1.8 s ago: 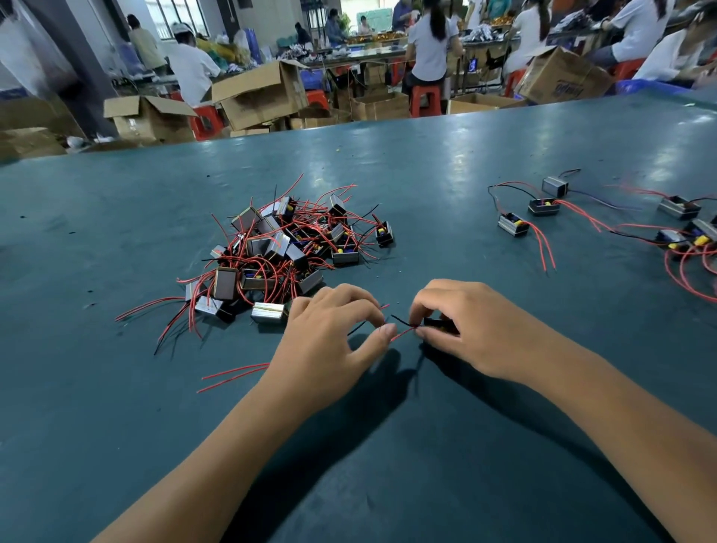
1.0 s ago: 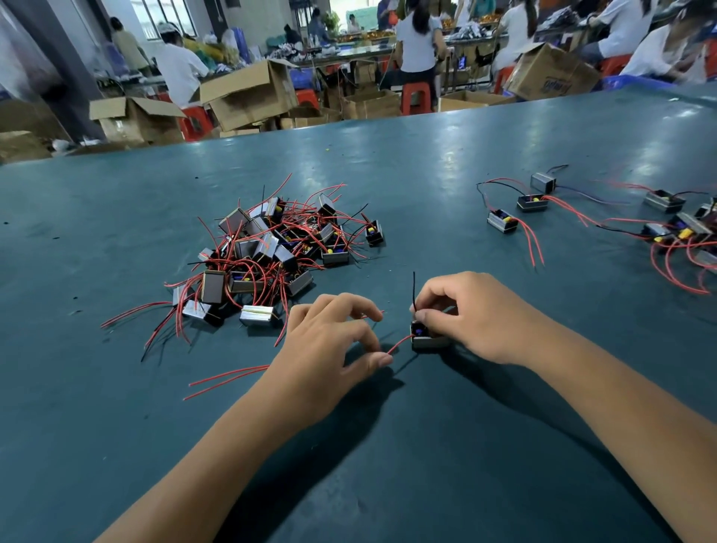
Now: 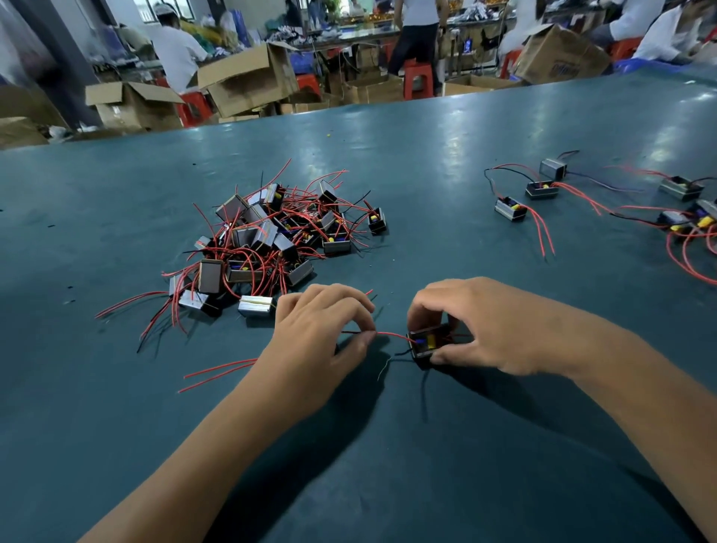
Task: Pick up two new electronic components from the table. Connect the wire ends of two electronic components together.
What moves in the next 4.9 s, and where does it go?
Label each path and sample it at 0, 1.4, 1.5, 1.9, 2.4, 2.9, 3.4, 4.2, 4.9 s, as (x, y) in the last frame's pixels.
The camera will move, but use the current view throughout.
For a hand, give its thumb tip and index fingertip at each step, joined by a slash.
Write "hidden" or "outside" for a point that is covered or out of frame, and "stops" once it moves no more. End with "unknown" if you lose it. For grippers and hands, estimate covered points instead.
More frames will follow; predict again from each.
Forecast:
small metal-cased module with red and black wires: (430, 341) (421, 340) (426, 333) (419, 329) (409, 333) (424, 313) (428, 311) (426, 328) (425, 342)
small metal-cased module with long red wires: hidden (328, 354) (328, 354) (328, 357) (327, 360) (327, 363) (331, 369) (325, 373) (332, 372)
left hand: (370, 334)/(369, 334) (349, 295)/(343, 266) (331, 289)/(337, 270) (361, 323)/(355, 302) (339, 307)/(350, 301) (349, 303)/(342, 314) (362, 322)/(357, 328) (357, 308)/(354, 318) (374, 308)/(363, 320)
right hand: (425, 358)/(416, 335) (384, 335)/(393, 333) (395, 320)/(405, 320) (387, 315)/(393, 316) (372, 324)/(383, 329) (395, 300)/(395, 302) (385, 302)/(394, 313) (399, 295)/(391, 293) (394, 289)/(395, 295)

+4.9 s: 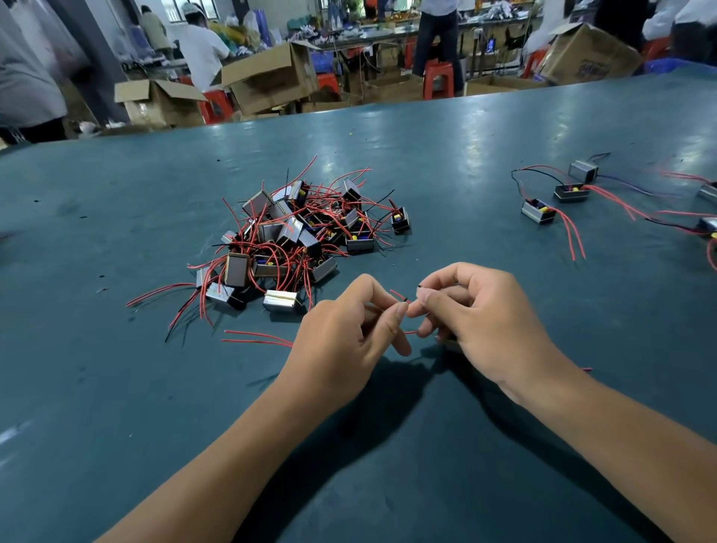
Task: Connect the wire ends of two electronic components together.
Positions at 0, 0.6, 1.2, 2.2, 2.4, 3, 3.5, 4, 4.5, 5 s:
small metal-cased module with red and black wires: (453, 344) (448, 349) (446, 350) (448, 353) (448, 358) hidden hidden hidden hidden hidden
left hand: (402, 307)/(391, 318) (403, 294)/(397, 309) (402, 304)/(402, 316) (380, 295)/(399, 293) (375, 295)/(395, 300) (401, 309)/(390, 311) (372, 303)/(386, 291) (396, 302)/(394, 305) (403, 306)/(397, 323) (398, 308)/(396, 326)
right hand: (422, 289)/(422, 295) (413, 291)/(408, 296) (410, 294)/(403, 299) (402, 313)/(400, 321) (400, 320)/(403, 329) (401, 321)/(404, 329) stops

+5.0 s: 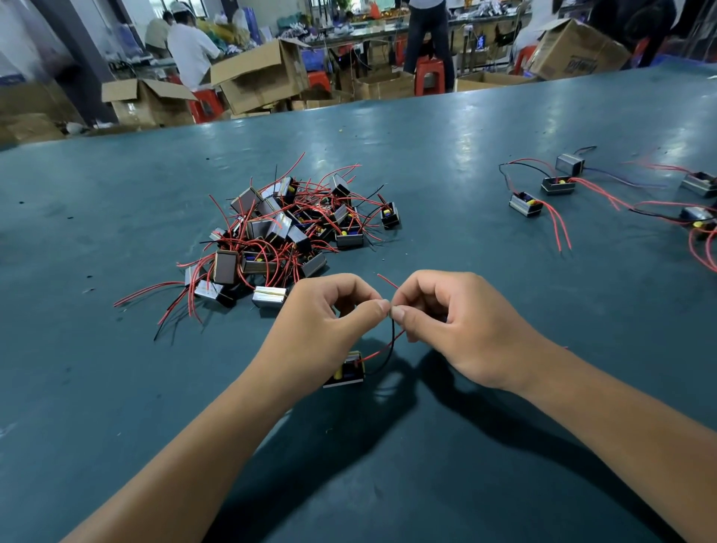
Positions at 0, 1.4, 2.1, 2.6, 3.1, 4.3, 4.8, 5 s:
small metal-cased module with red and black wires: hidden (451, 347) (458, 351) (462, 362) (462, 362) (442, 358) stops
small metal-cased module with long red wires: (346, 371) (351, 363) (348, 367) (335, 367) (342, 370) (358, 372) (364, 374) (356, 371)
left hand: (384, 301)/(383, 318) (383, 320)/(392, 317) (381, 336)/(379, 352) (364, 305)/(367, 317) (385, 299)/(375, 296) (376, 295)/(375, 311) (384, 298)/(382, 315) (377, 289)/(376, 294)
right hand: (389, 310)/(394, 317) (408, 310)/(414, 318) (388, 313)/(384, 300) (405, 297)/(397, 307) (397, 296)/(390, 310) (388, 286)/(385, 293) stops

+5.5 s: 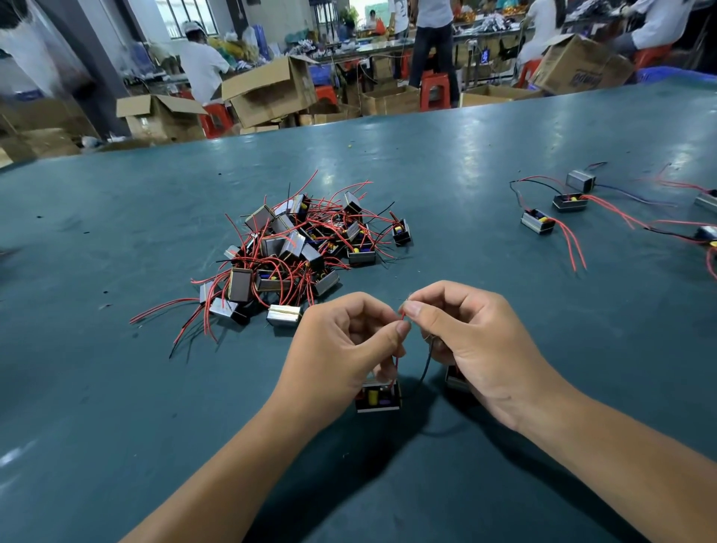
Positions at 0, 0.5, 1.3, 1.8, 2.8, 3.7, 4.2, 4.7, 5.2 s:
left hand: (405, 324)/(398, 330) (379, 312)/(389, 303) (380, 328)/(381, 326) (380, 324)/(383, 324) (387, 327)/(383, 333) (380, 327)/(387, 309) (381, 326)/(382, 331) (384, 324)/(383, 331) (392, 322)/(386, 338)
right hand: (404, 305)/(404, 315) (401, 311)/(403, 323) (394, 350)/(397, 363) (394, 344)/(402, 358) (392, 348)/(395, 361) (396, 328)/(397, 340) (390, 345)/(393, 360) (391, 344)/(391, 357) (394, 339)/(401, 350)

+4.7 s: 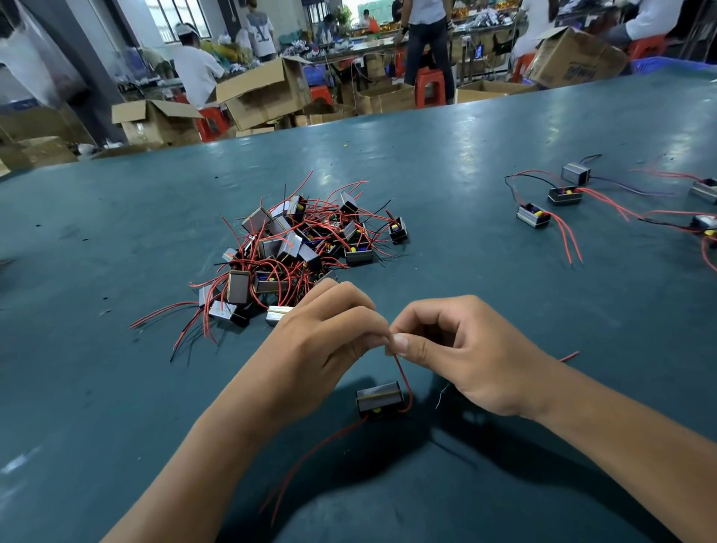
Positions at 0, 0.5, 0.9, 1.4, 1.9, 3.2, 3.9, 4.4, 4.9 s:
left hand: (381, 322)/(381, 328) (389, 319)/(383, 336) (382, 320)/(383, 345) (375, 315)/(394, 326) (375, 328)/(384, 318) (379, 324)/(396, 319) (389, 328)/(393, 348) (381, 334)/(383, 349) (376, 352)/(375, 368)
right hand: (388, 341)/(389, 354) (391, 336)/(398, 347) (392, 337)/(400, 348) (399, 322)/(404, 333) (391, 349)/(399, 361) (394, 339)/(399, 348) (391, 348)/(397, 356) (390, 356)/(397, 367) (389, 360)/(397, 373)

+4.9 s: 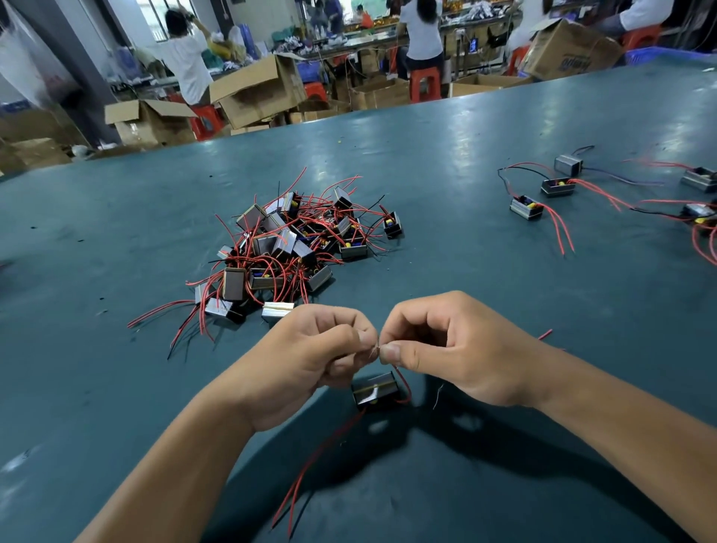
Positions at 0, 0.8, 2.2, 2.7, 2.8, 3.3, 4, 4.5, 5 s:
small metal-cased module with red and black wires: hidden (454, 367) (456, 368) (448, 370) (448, 368) (448, 368) (450, 375) (446, 380) (456, 368)
small metal-cased module with long red wires: (375, 391) (381, 395) (387, 403) (392, 406) (393, 404) (388, 403) (393, 407) (402, 408) (391, 404)
left hand: (369, 344)/(367, 360) (374, 320)/(381, 310) (377, 317)/(380, 314) (373, 326)/(375, 329) (379, 338)/(382, 344) (374, 335)/(377, 336) (374, 311)/(371, 322) (376, 364)/(374, 366) (379, 328)/(387, 316)
right hand: (381, 352)/(389, 364) (392, 326)/(398, 341) (394, 330)/(400, 347) (391, 335)/(397, 351) (387, 341)/(395, 355) (389, 336)/(397, 354) (394, 332)/(400, 347) (384, 352)/(387, 367) (391, 326)/(397, 345)

